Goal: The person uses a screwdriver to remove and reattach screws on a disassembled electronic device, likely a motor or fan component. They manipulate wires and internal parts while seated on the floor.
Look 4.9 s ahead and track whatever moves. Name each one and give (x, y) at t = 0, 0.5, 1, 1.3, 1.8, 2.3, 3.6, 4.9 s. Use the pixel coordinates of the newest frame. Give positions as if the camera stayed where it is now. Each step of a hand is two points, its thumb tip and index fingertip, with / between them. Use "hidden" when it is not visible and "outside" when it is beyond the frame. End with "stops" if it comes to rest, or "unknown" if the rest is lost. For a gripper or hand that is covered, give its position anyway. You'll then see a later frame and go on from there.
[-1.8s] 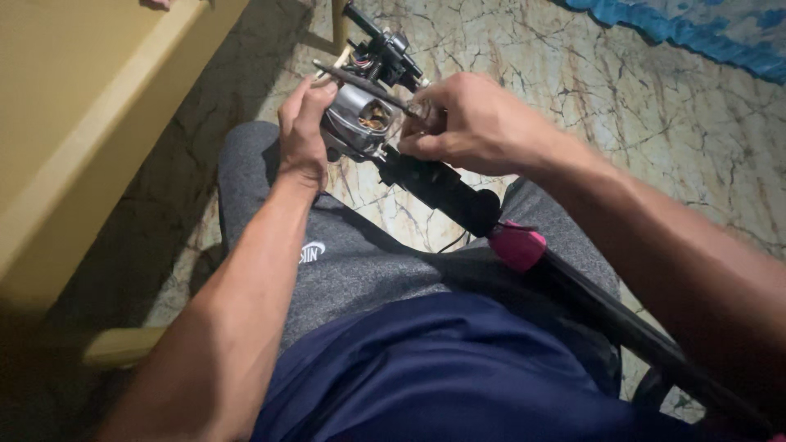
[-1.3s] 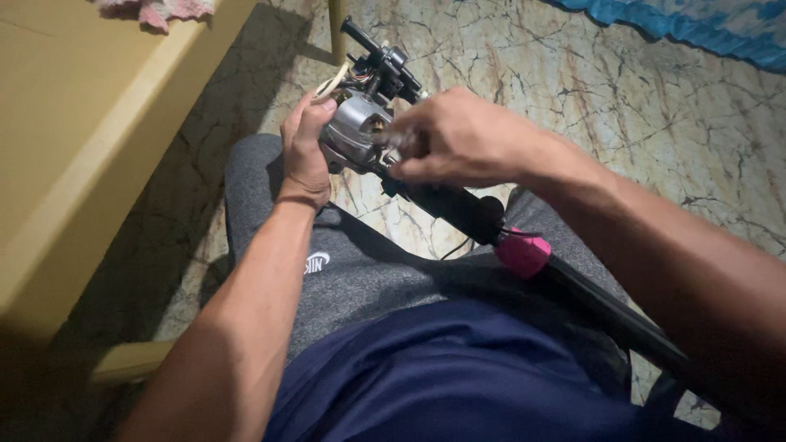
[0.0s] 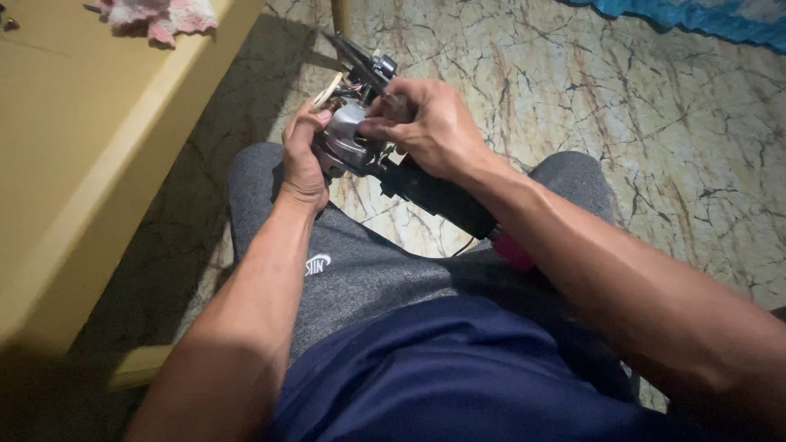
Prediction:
disassembled stand fan with exposed motor: (420, 187) (423, 181) (427, 183) (427, 182) (422, 186) (428, 185) (456, 142) (406, 100)
green-handled screwdriver: (393, 98) (472, 121) (428, 135) (427, 133) (433, 135) (434, 149) (454, 102) (427, 63)
left hand: (318, 113)/(336, 91) (315, 113)/(335, 91) (322, 109)/(342, 89) (323, 110)/(343, 90) (326, 111)/(345, 98) (323, 110)/(346, 90) (368, 25)/(367, 20) outside
right hand: (365, 128)/(375, 118) (442, 139)/(453, 142) (413, 161)/(393, 157) (412, 160)/(394, 152) (423, 165)/(402, 150) (422, 159)/(402, 183) (442, 117)/(429, 133) (405, 71)/(391, 62)

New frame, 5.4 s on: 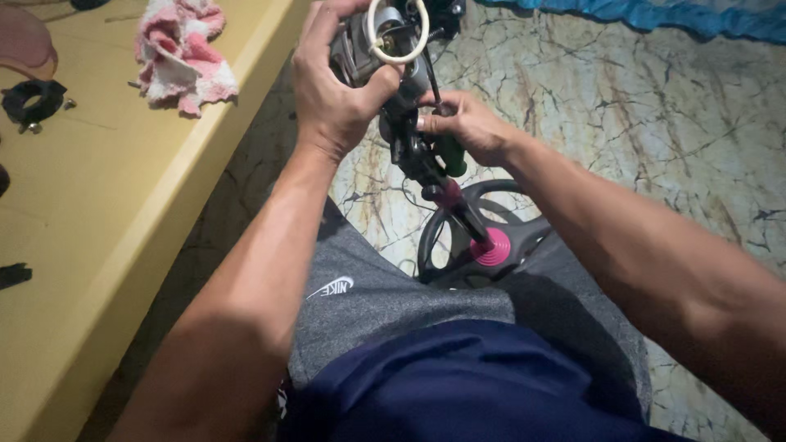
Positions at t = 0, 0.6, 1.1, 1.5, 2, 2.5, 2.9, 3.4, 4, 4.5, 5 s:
disassembled stand fan with exposed motor: (409, 147) (447, 121) (458, 163) (494, 157) (504, 155) (507, 130) (502, 157) (501, 153) (505, 138) (506, 144) (501, 146)
green-handled screwdriver: (443, 120) (491, 111) (501, 165) (513, 193) (572, 195) (615, 219) (633, 210) (564, 203) (536, 191) (566, 181) (570, 180)
left hand: (392, 67)/(369, 18) (468, 52)/(452, 11) (485, 131)/(483, 27) (511, 183)/(478, 140) (517, 177)/(502, 150) (513, 146)/(511, 132) (503, 143)/(532, 124) (490, 147)/(515, 128) (472, 111)/(484, 94) (479, 134)/(477, 82) (467, 132)/(468, 90)
right hand: (417, 125)/(406, 113) (461, 104)/(453, 83) (478, 154)/(475, 143) (508, 160)/(503, 150) (542, 186)/(538, 183) (583, 233)/(570, 220) (598, 197)/(584, 202) (548, 173)/(538, 182) (532, 154)/(508, 161) (550, 155)/(540, 163) (557, 148)/(547, 159)

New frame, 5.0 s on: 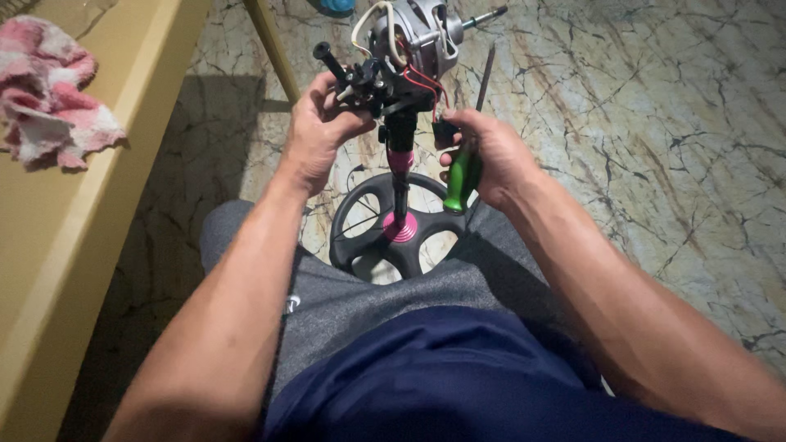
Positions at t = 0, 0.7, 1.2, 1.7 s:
green-handled screwdriver: (470, 141) (455, 144) (462, 149) (460, 152)
left hand: (364, 116)/(356, 75) (368, 117)/(352, 89) (403, 119)/(385, 98) (378, 93)/(377, 86)
right hand: (449, 114)/(447, 125) (435, 121)/(426, 128) (442, 127)/(435, 132) (445, 141)/(442, 135)

